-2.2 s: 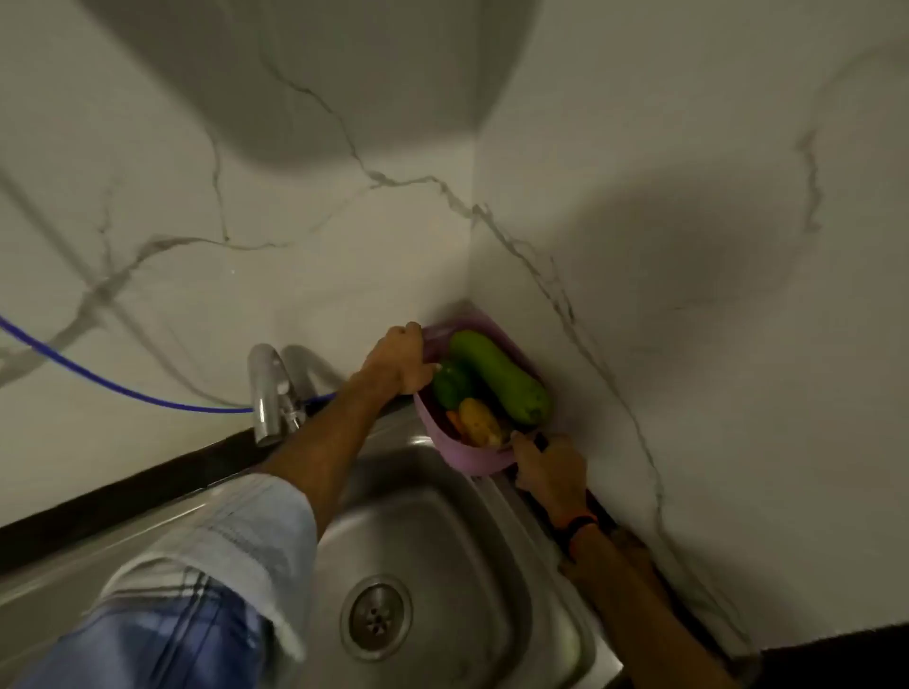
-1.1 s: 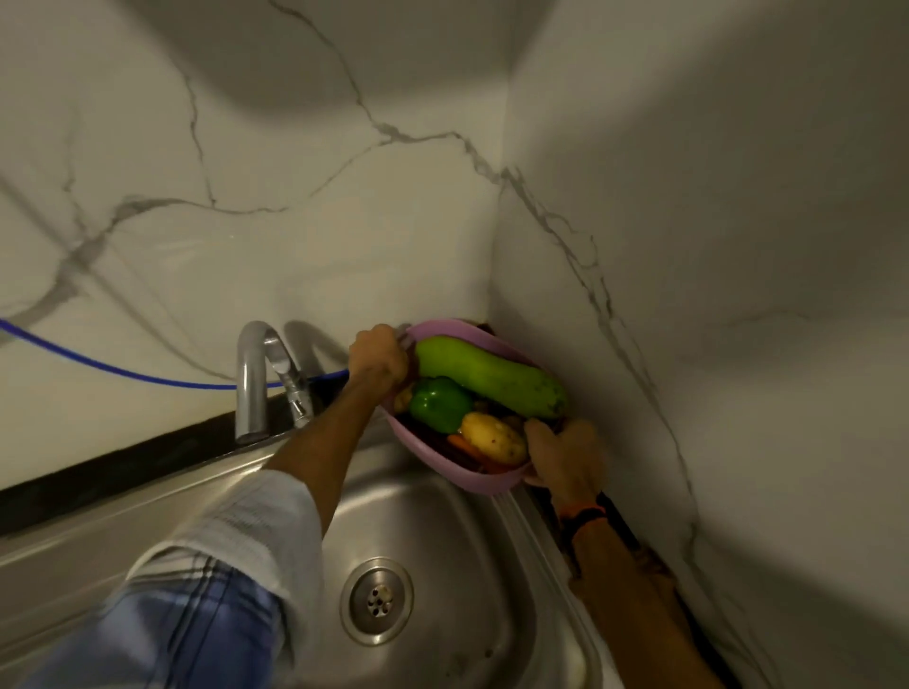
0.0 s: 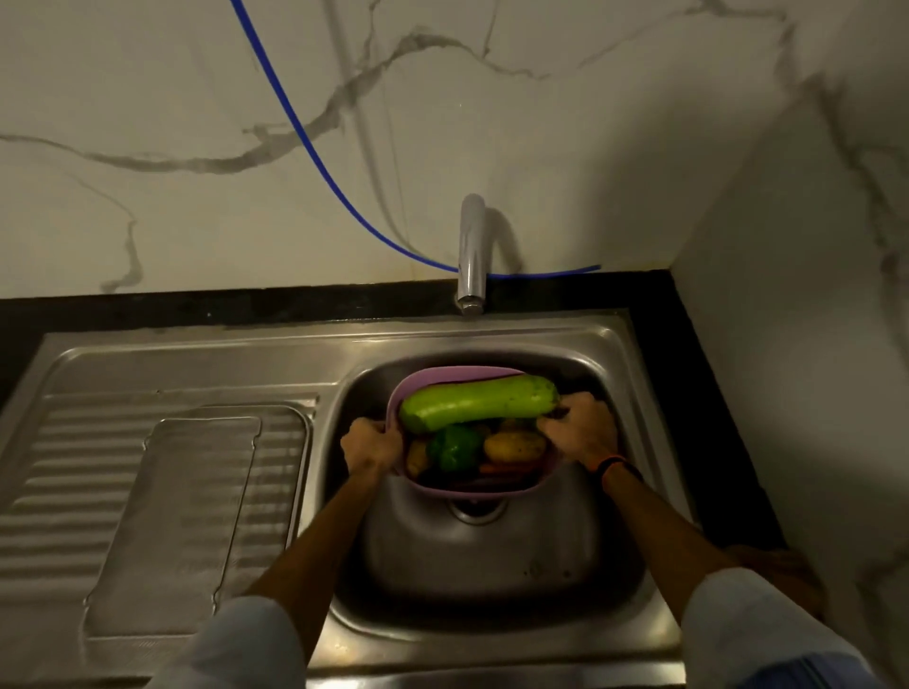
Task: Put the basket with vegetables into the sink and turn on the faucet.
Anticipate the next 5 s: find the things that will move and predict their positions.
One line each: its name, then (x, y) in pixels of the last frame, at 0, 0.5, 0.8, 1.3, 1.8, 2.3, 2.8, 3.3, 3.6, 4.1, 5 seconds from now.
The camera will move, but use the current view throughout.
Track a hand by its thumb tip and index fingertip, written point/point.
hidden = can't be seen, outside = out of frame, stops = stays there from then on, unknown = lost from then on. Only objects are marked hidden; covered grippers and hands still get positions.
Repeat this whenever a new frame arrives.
steel mesh draining tray: (192, 520) (192, 520) (192, 520) (192, 520) (192, 520) (199, 534) (172, 529) (55, 521) (104, 530) (136, 561) (151, 554)
left hand: (400, 423)/(398, 437) (397, 433)/(396, 437) (399, 434)/(395, 432) (402, 450)/(366, 434) (212, 488)/(218, 475) (112, 535)/(125, 536) (100, 535)/(107, 538) outside outside/(21, 503) (49, 578)/(57, 508) (65, 562)/(68, 509)
right hand: (535, 421)/(545, 418) (527, 415)/(527, 408) (524, 419)/(528, 406) (515, 432)/(531, 402) (326, 494)/(343, 474) (255, 512)/(280, 540) (211, 523)/(234, 533) (128, 460)/(129, 449) (163, 535)/(170, 492) (213, 576)/(194, 548) (216, 557)/(235, 522)

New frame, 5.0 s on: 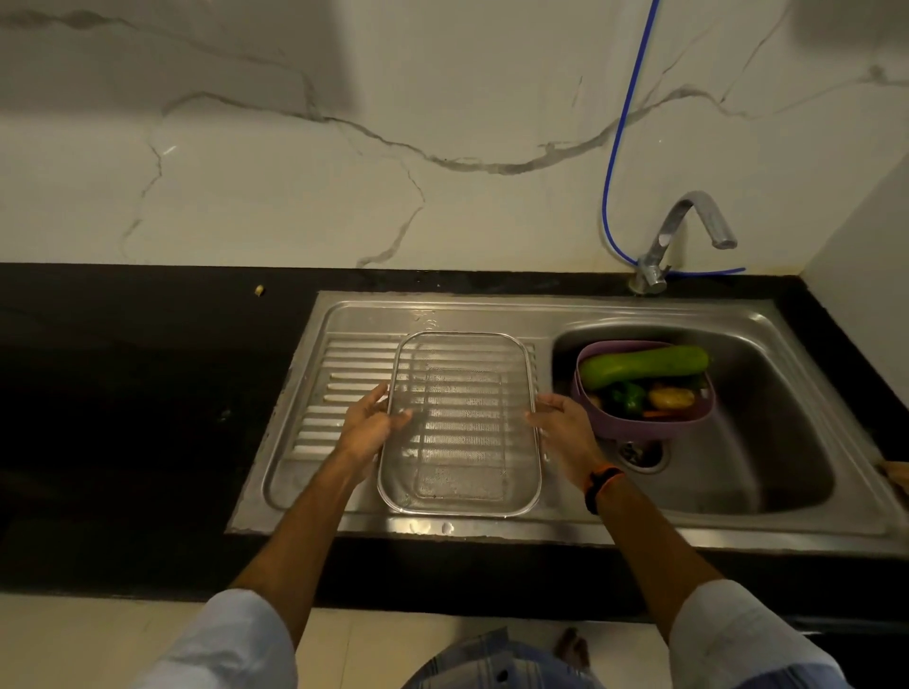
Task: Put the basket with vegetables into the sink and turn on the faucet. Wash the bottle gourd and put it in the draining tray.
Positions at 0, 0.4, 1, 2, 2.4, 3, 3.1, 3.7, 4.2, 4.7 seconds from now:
long green bottle gourd: (645, 365) (645, 365) (645, 365) (645, 365) (638, 361) (639, 362) (656, 360) (666, 368) (654, 364) (652, 370)
left hand: (410, 419)/(403, 387) (479, 362)/(457, 338) (648, 375)/(640, 365) (645, 361)/(643, 355) (642, 368)/(634, 366) (639, 362)/(637, 366) (641, 348)/(634, 356) (679, 340)/(643, 326) (656, 339)/(641, 320) (654, 343)/(643, 324)
right hand: (521, 422)/(524, 405) (574, 380)/(576, 362) (698, 336)/(705, 320) (644, 291)/(644, 286) (667, 356)/(662, 337) (665, 380)/(657, 353) (670, 367)/(661, 352) (670, 329)/(669, 316) (652, 324)/(658, 305) (653, 342)/(653, 321)

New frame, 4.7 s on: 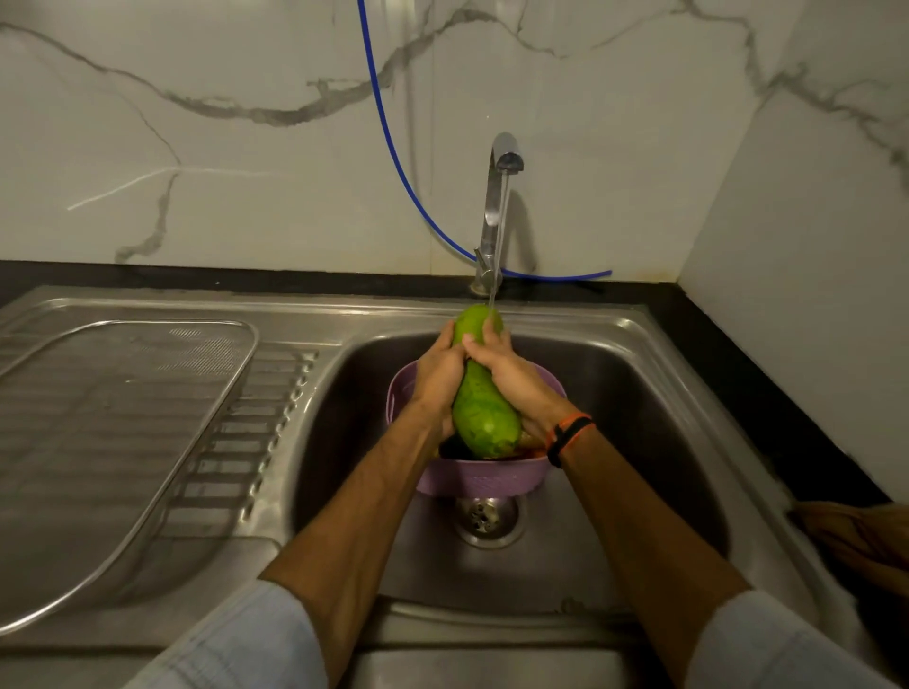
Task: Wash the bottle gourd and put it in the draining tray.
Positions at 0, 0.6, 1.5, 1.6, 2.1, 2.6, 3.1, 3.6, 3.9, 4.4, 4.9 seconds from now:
left hand: (474, 342)/(469, 322) (476, 345)/(472, 322) (477, 335)/(450, 309) (480, 335)/(451, 309) (471, 340)/(446, 314) (489, 346)/(471, 318) (473, 346)/(454, 316) (471, 334)/(479, 336) (491, 331)/(483, 320) (489, 348)/(464, 311) (494, 349)/(475, 310)
right hand: (459, 333)/(479, 315) (457, 323)/(485, 308) (477, 327)/(487, 302) (473, 320)/(490, 299) (465, 334)/(480, 312) (478, 319)/(493, 302) (466, 335)/(471, 319) (488, 328)/(498, 307) (495, 327)/(501, 301) (481, 335)/(488, 309) (482, 330)/(492, 307)

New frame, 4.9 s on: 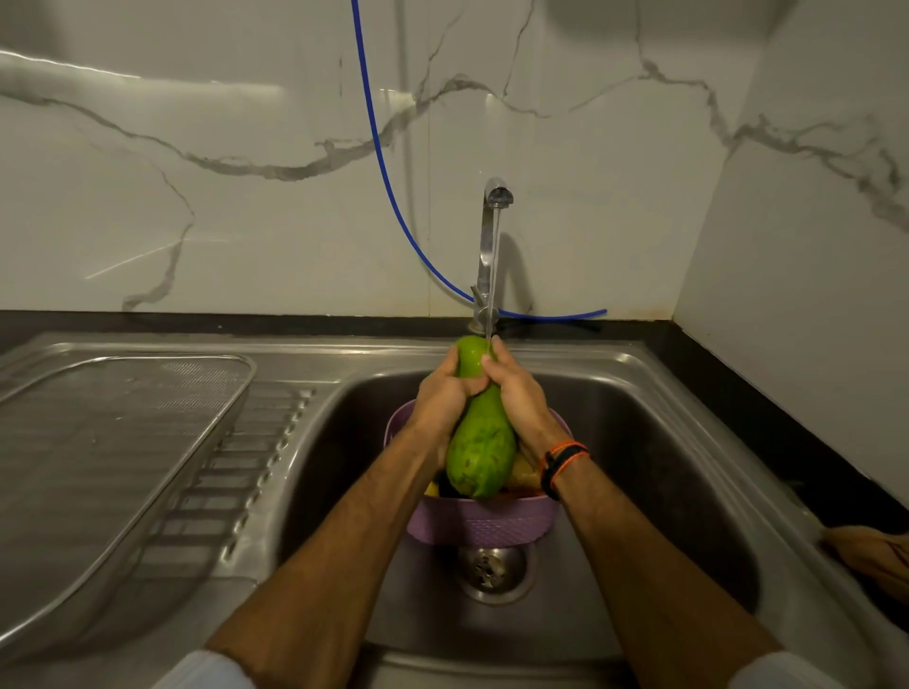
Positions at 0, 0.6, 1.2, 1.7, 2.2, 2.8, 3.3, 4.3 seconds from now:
left hand: (493, 380)/(472, 344) (496, 387)/(479, 348) (471, 363)/(479, 364) (476, 371)/(450, 345) (487, 387)/(460, 350) (487, 383)/(458, 346) (457, 384)/(454, 371) (471, 372)/(452, 345)
right hand: (480, 361)/(489, 340) (482, 359)/(491, 337) (485, 357)/(501, 335) (467, 362)/(483, 336) (470, 359)/(492, 334) (471, 354)/(494, 330) (463, 379)/(482, 352) (457, 358)/(475, 344)

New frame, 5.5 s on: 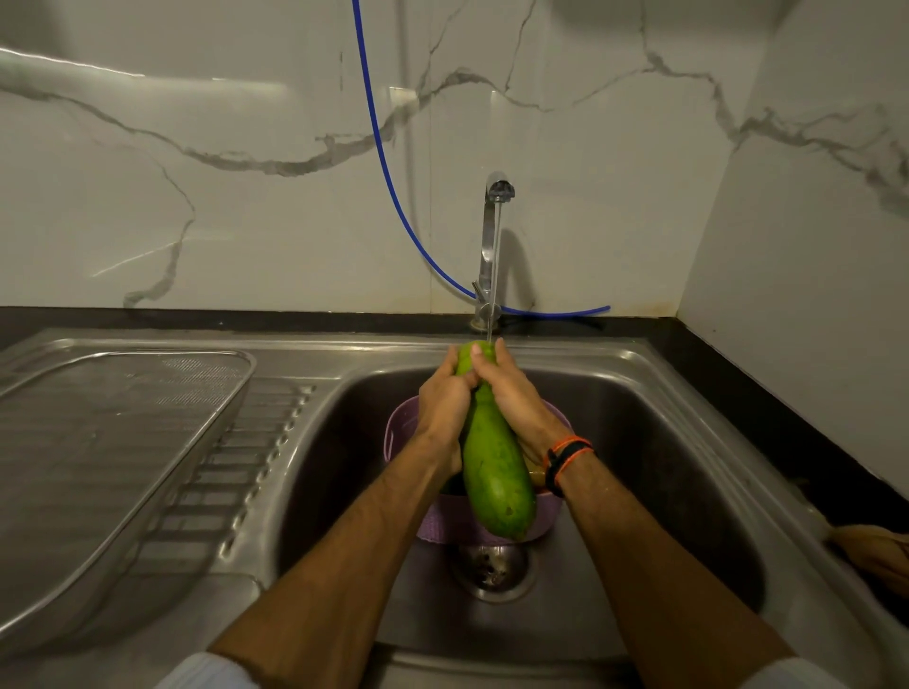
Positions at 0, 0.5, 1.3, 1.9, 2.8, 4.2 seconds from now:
long green bottle gourd: (489, 440) (485, 419) (477, 433) (478, 436) (467, 411) (453, 418)
left hand: (484, 372)/(476, 347) (474, 356)/(501, 367) (478, 371)/(458, 342) (485, 377)/(457, 339) (501, 438)/(471, 333) (487, 436)/(466, 361)
right hand: (467, 343)/(497, 337) (482, 349)/(482, 341) (468, 351)/(480, 334) (471, 350)/(487, 330) (462, 349)/(479, 323) (451, 353)/(466, 325)

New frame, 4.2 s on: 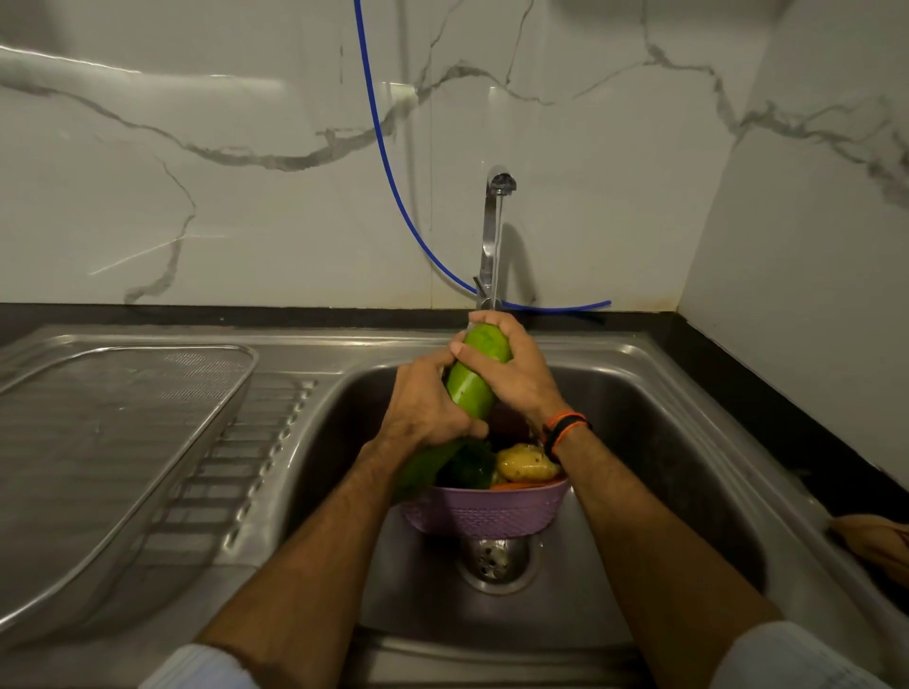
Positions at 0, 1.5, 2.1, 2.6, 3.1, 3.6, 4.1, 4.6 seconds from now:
long green bottle gourd: (454, 412) (467, 406) (463, 408) (463, 405) (477, 398) (522, 374) (532, 372) (523, 370)
left hand: (488, 429)/(467, 355) (508, 424)/(463, 329) (509, 412)/(464, 343) (508, 419)/(465, 336) (513, 421)/(486, 345) (473, 366)/(436, 345) (504, 292)/(473, 297) (515, 301)/(485, 274)
right hand: (452, 347)/(467, 319) (474, 311)/(475, 316) (436, 326)/(445, 332) (456, 323)/(493, 322) (486, 323)/(517, 336) (577, 327)/(591, 365) (597, 368)/(589, 408) (548, 356)/(534, 381)

